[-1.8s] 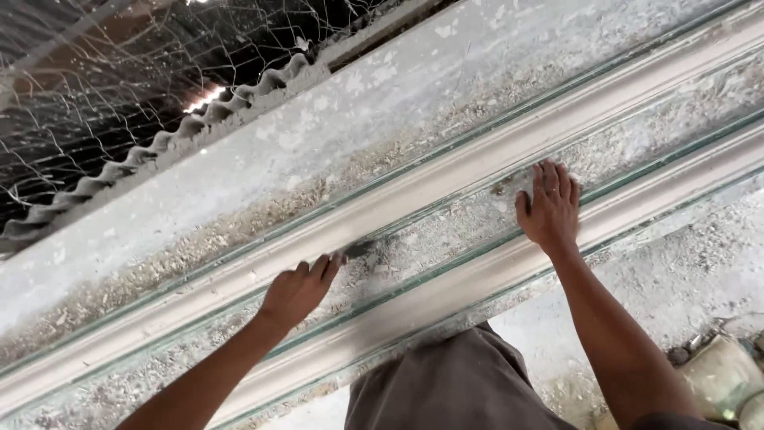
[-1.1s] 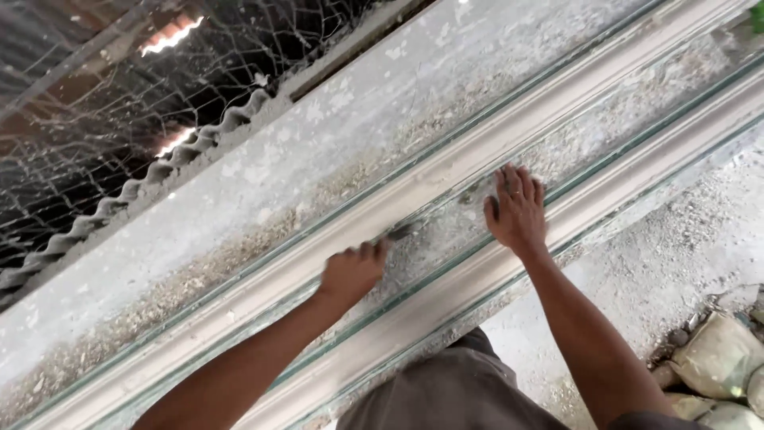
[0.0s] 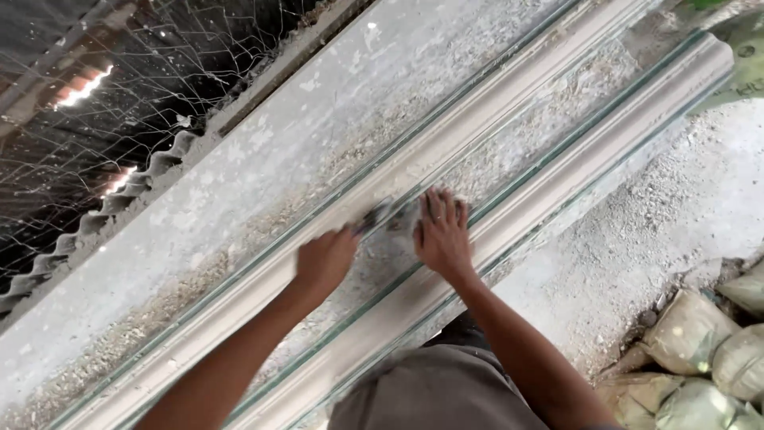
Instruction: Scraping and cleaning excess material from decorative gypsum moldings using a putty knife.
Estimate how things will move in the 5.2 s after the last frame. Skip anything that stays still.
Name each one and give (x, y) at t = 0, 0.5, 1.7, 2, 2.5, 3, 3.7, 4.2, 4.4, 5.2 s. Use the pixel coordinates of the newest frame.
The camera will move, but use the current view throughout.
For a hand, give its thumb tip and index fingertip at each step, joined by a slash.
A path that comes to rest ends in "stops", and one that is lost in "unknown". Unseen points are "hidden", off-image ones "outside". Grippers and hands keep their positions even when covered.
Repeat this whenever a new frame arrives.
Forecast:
putty knife with purple handle: (363, 223) (441, 162) (491, 124) (418, 202) (483, 145) (512, 111) (537, 89) (532, 89) (534, 90) (543, 87)
left hand: (357, 239)/(350, 233) (439, 178)/(426, 167) (477, 147)/(477, 130) (394, 225)/(411, 198) (457, 168)/(468, 145) (510, 122)/(498, 117) (540, 97)/(528, 88) (532, 96)/(522, 89) (532, 99)/(520, 89) (540, 102)/(525, 94)
right hand: (418, 225)/(425, 197) (539, 146)/(541, 154) (579, 96)/(588, 65) (572, 98)/(585, 66) (608, 98)/(610, 68) (608, 88)/(619, 54) (596, 89)/(605, 56) stops

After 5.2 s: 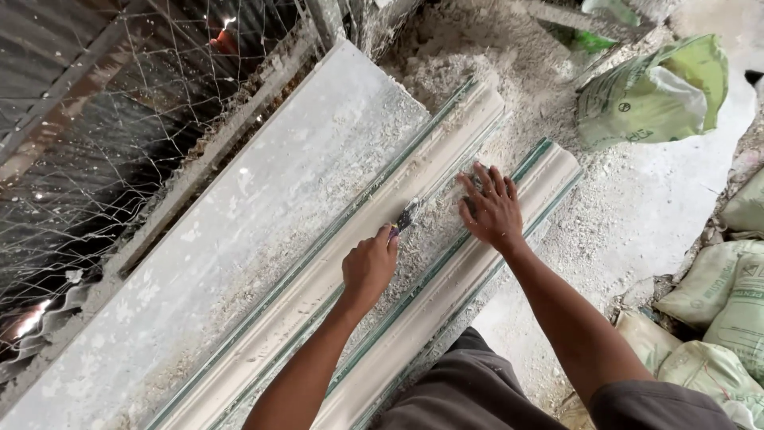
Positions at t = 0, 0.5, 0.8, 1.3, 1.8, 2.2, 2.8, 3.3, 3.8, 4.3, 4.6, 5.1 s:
putty knife with purple handle: (400, 223) (403, 220) (391, 220) (400, 229) (402, 219) (391, 216) (397, 224) (400, 231) (395, 209) (406, 213) (403, 201) (406, 206)
left hand: (397, 241)/(387, 227) (400, 236)/(389, 224) (389, 227)/(382, 218) (398, 245)/(391, 234) (398, 236)/(390, 226) (385, 226)/(378, 218) (397, 239)/(389, 230) (399, 245)/(393, 238) (387, 217)/(385, 211) (400, 231)/(397, 219) (395, 212)/(393, 202) (399, 223)/(398, 210)
right hand: (460, 202)/(460, 173) (460, 201)/(462, 171) (459, 202)/(458, 171) (460, 202)/(461, 173) (460, 201)/(462, 171) (458, 203)/(459, 173) (458, 202)/(460, 174) (459, 204)/(461, 175) (459, 204)/(460, 173) (468, 186)/(469, 154) (470, 180)/(475, 148) (472, 178)/(479, 149)

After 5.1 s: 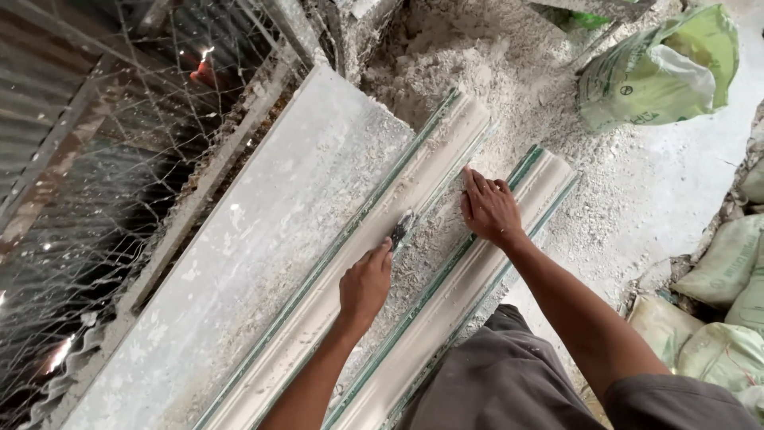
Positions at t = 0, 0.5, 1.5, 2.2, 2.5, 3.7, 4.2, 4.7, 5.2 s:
putty knife with purple handle: (396, 236) (394, 234) (403, 225) (405, 221) (405, 223) (449, 170) (445, 181) (437, 206) (431, 205)
left hand: (391, 255)/(390, 240) (386, 249)/(386, 236) (398, 240)/(397, 228) (401, 240)/(401, 226) (402, 239)/(401, 228) (442, 189)/(442, 175) (444, 190)/(443, 175) (423, 224)/(424, 203) (416, 222)/(418, 212)

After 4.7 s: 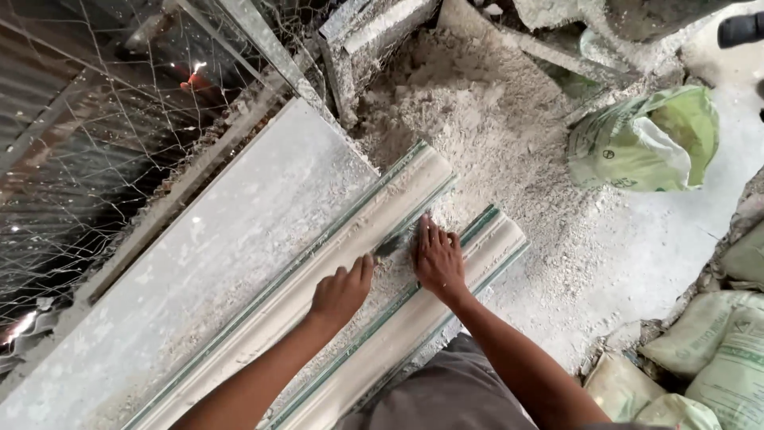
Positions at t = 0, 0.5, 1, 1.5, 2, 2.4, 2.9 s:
putty knife with purple handle: (382, 252) (378, 249) (343, 337) outside outside outside outside
left hand: (365, 268)/(370, 248) (360, 264)/(365, 254) (345, 357)/(336, 343) outside outside outside outside
right hand: (416, 244)/(428, 213) (415, 246)/(424, 218) (428, 243)/(420, 225) outside outside outside outside

